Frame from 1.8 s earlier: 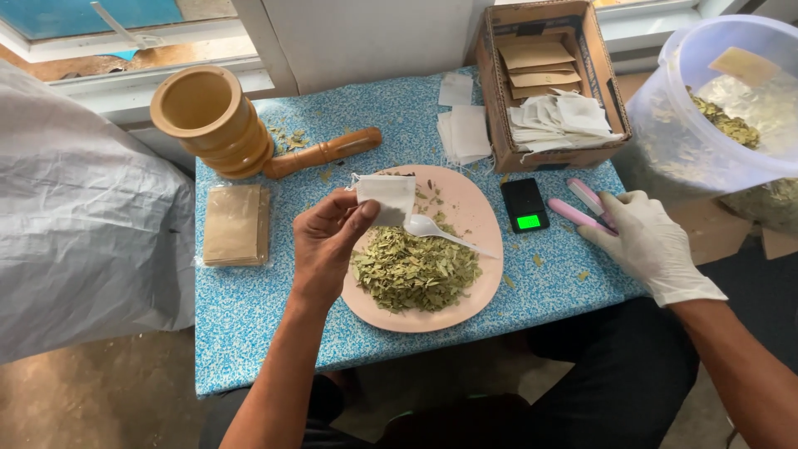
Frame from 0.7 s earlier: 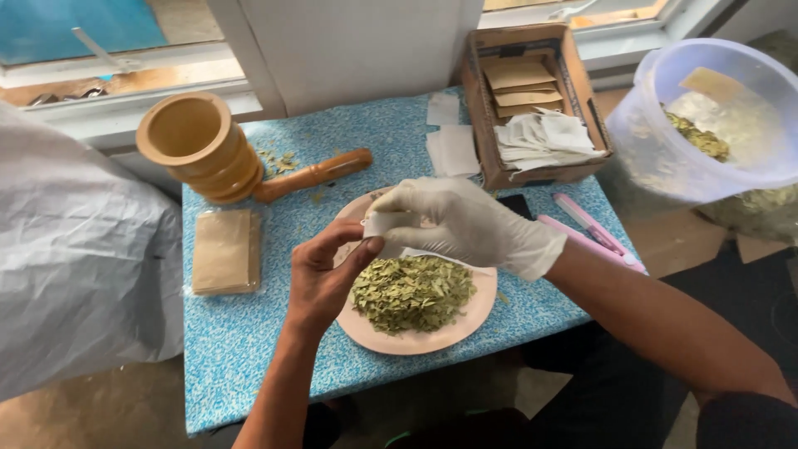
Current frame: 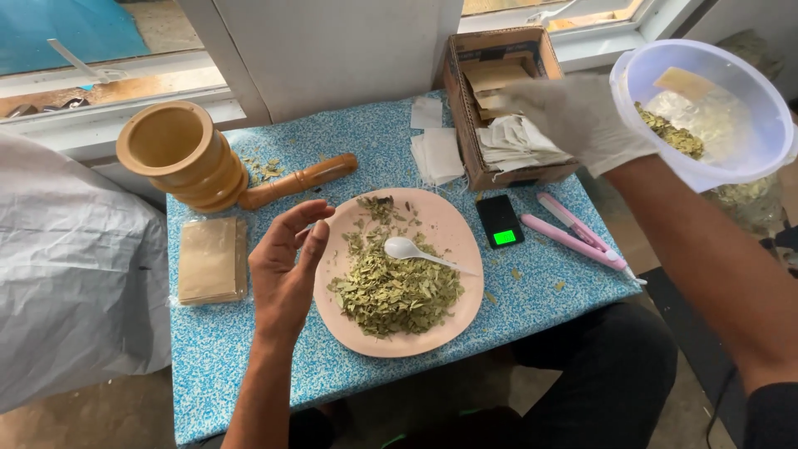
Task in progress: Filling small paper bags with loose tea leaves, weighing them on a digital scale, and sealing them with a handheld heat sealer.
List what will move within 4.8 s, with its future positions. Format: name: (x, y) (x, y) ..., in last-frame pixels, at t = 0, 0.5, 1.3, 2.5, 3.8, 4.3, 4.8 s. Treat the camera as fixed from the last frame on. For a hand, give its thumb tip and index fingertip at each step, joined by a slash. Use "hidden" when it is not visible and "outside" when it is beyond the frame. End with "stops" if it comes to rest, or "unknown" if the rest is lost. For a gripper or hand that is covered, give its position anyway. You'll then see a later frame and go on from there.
white paper tea bag: hidden hidden (437, 157) (388, 267) (376, 247) (358, 235) (359, 239)
white plastic spoon: (419, 254) (419, 254) (419, 254) (419, 254) hidden (414, 252) (440, 228)
left hand: (327, 225)/(324, 203) (310, 226)/(314, 209) (285, 220)/(290, 198) (389, 271)/(380, 264) (391, 261)/(376, 227) (365, 248)/(347, 221) (364, 251)/(351, 224)
right hand: (505, 111)/(501, 102) (485, 130)/(516, 149) (452, 166)/(462, 157) (398, 253)/(402, 258) (391, 259)/(382, 246) (445, 270)/(445, 251) (476, 211)/(476, 215)

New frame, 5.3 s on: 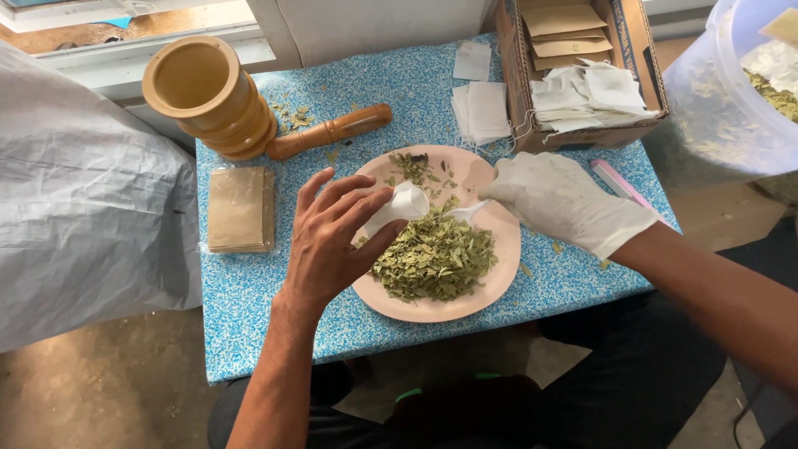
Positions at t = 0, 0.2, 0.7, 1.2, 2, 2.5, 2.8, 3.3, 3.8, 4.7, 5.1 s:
white paper tea bag: (399, 207) (399, 207) (399, 209) (400, 211) (405, 214) (395, 210) (393, 211) (379, 191) (385, 194) (407, 209) (411, 212)
white plastic spoon: (469, 212) (464, 211) (499, 196) (460, 206) (470, 178) (435, 187) (428, 184) (531, 237) (488, 241) (497, 186) (475, 174)
left hand: (403, 223)/(396, 195) (404, 223)/(395, 195) (403, 224)/(394, 199) (404, 228)/(395, 203) (406, 234)/(398, 205) (404, 224)/(396, 201) (404, 225)/(396, 203) (386, 212)/(372, 191) (390, 212)/(377, 188) (410, 229)/(401, 205) (413, 230)/(406, 207)
right hand: (498, 189)/(502, 203) (489, 190)/(493, 199) (532, 163)/(535, 177) (486, 180)/(485, 192) (511, 152)/(490, 154) (466, 145)/(429, 152) (482, 138)/(480, 155) (556, 220)/(544, 212) (515, 222)/(505, 221) (541, 172)/(523, 166) (526, 156)/(502, 148)

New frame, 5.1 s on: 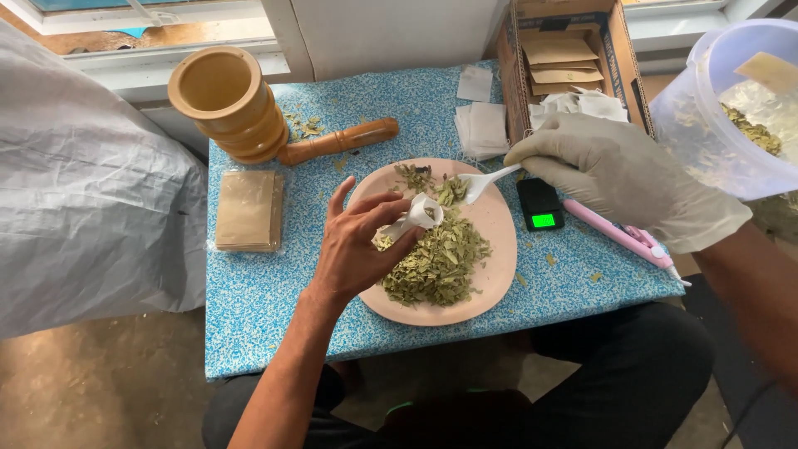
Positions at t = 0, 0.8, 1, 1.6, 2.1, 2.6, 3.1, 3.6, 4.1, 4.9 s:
white paper tea bag: (418, 216) (412, 213) (414, 208) (395, 195) (400, 198) (408, 204) (418, 210) (411, 209) (413, 207) (408, 196)
white plastic spoon: (480, 182) (441, 193) (459, 174) (489, 225) (480, 227) (494, 204) (477, 176) (451, 183) (446, 183) (470, 207)
left hand: (419, 233)/(413, 212) (417, 231)/(409, 211) (413, 229)/(405, 208) (396, 213)/(385, 191) (400, 215)/(390, 192) (411, 222)/(400, 199) (418, 229)/(410, 210) (417, 228)/(409, 207) (418, 227)/(408, 204) (411, 212)/(403, 190)
right hand: (527, 166)/(505, 160) (514, 145)/(494, 167) (542, 137)/(507, 145) (520, 208)/(514, 211) (509, 213)/(499, 212) (530, 189)/(515, 190) (525, 155)/(502, 151) (499, 160)/(477, 157) (537, 132)/(493, 150) (506, 210)/(498, 202)

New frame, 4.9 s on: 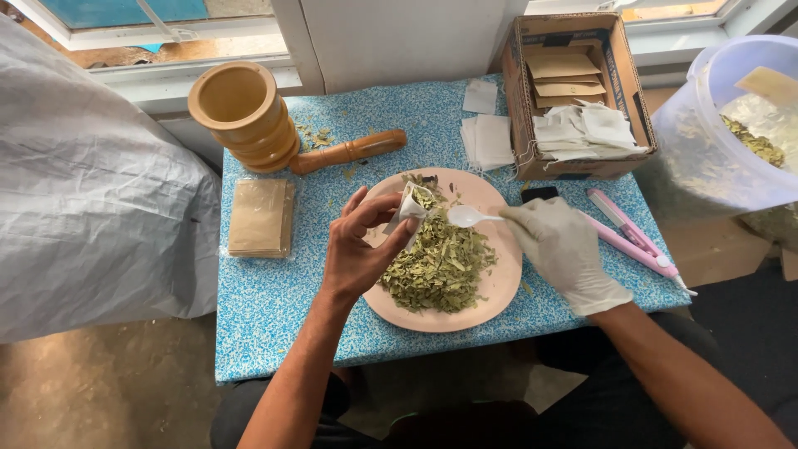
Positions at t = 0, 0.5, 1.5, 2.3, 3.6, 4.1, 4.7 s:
white paper tea bag: (413, 206) (416, 203) (431, 210) stops
white plastic spoon: (474, 217) (459, 222) stops
left hand: (416, 221)/(408, 200) (419, 221)/(410, 200) (416, 218)/(415, 201) (416, 216)/(416, 204) (406, 211)/(404, 205) (415, 215)/(416, 205) (431, 225)/(417, 223)
right hand: (510, 220)/(501, 213) (474, 231)/(473, 207) (452, 210)/(452, 199) (453, 200)/(437, 188) (433, 219)/(433, 200) (459, 198)/(445, 193) (417, 224)/(422, 210)

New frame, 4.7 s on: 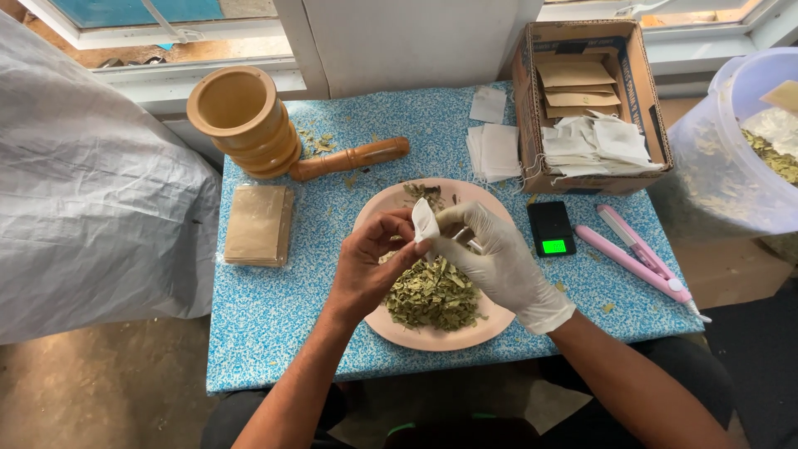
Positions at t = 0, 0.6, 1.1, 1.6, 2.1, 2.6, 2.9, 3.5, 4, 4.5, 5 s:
white paper tea bag: (425, 224) (417, 223) (425, 215) (420, 213) (424, 212) (559, 207) (544, 213) (550, 222) stops
left hand: (429, 242)/(415, 239) (415, 233)/(392, 182) (421, 241)/(417, 214) (415, 231)/(413, 224) (429, 246)/(412, 210) (367, 203)/(358, 180) (363, 206)/(357, 184) (361, 205)/(357, 186) (364, 207)/(361, 189) (365, 207)/(364, 191) (359, 206)/(359, 190)
right hand: (414, 240)/(420, 226) (438, 225)/(428, 212) (449, 225)/(445, 220) (421, 247)/(439, 216) (437, 228)/(438, 220) (576, 218)/(580, 206) (559, 220)/(566, 213) (591, 249)/(579, 241) (576, 264)/(563, 249) (584, 254)/(588, 243) (594, 223)/(590, 214)

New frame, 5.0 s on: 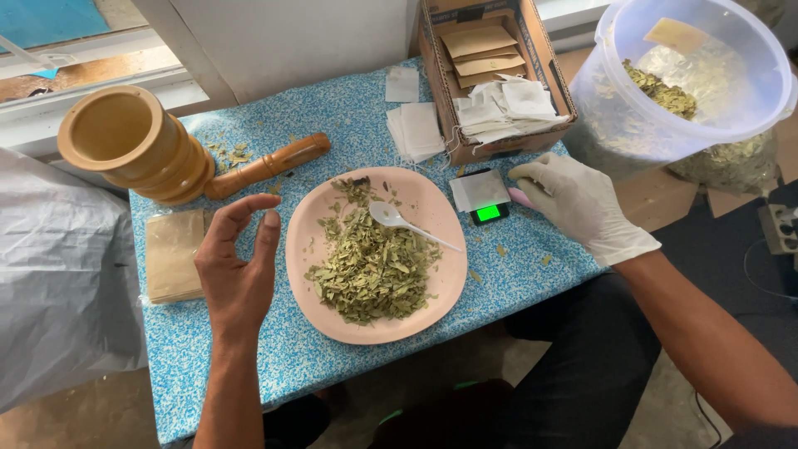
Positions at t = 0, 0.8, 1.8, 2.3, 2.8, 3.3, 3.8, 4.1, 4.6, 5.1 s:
white paper tea bag: (479, 191) (470, 192) (380, 220) (350, 224) (370, 257) (366, 221) (278, 194) (290, 200) (314, 207) (347, 217)
pink handheld heat sealer: (521, 196) (521, 196) (521, 196) (521, 196) (521, 196) (521, 196) (521, 196) (531, 211) hidden (287, 229)
left hand: (274, 214)/(272, 197) (260, 213)/(258, 195) (377, 256)/(367, 212) (351, 242)/(342, 230) (367, 271)/(364, 239) (363, 242)/(359, 214) (265, 218)/(273, 202) (273, 220)/(284, 206) (301, 229)/(309, 208) (332, 237)/(339, 217)
right hand: (520, 183)/(515, 175) (477, 194)/(481, 185) (373, 224)/(369, 209) (364, 216)/(358, 205) (364, 239)/(360, 235) (375, 207)/(374, 199) (554, 180)/(560, 165) (538, 223)/(569, 205) (502, 216)/(508, 216) (377, 234)/(351, 188)

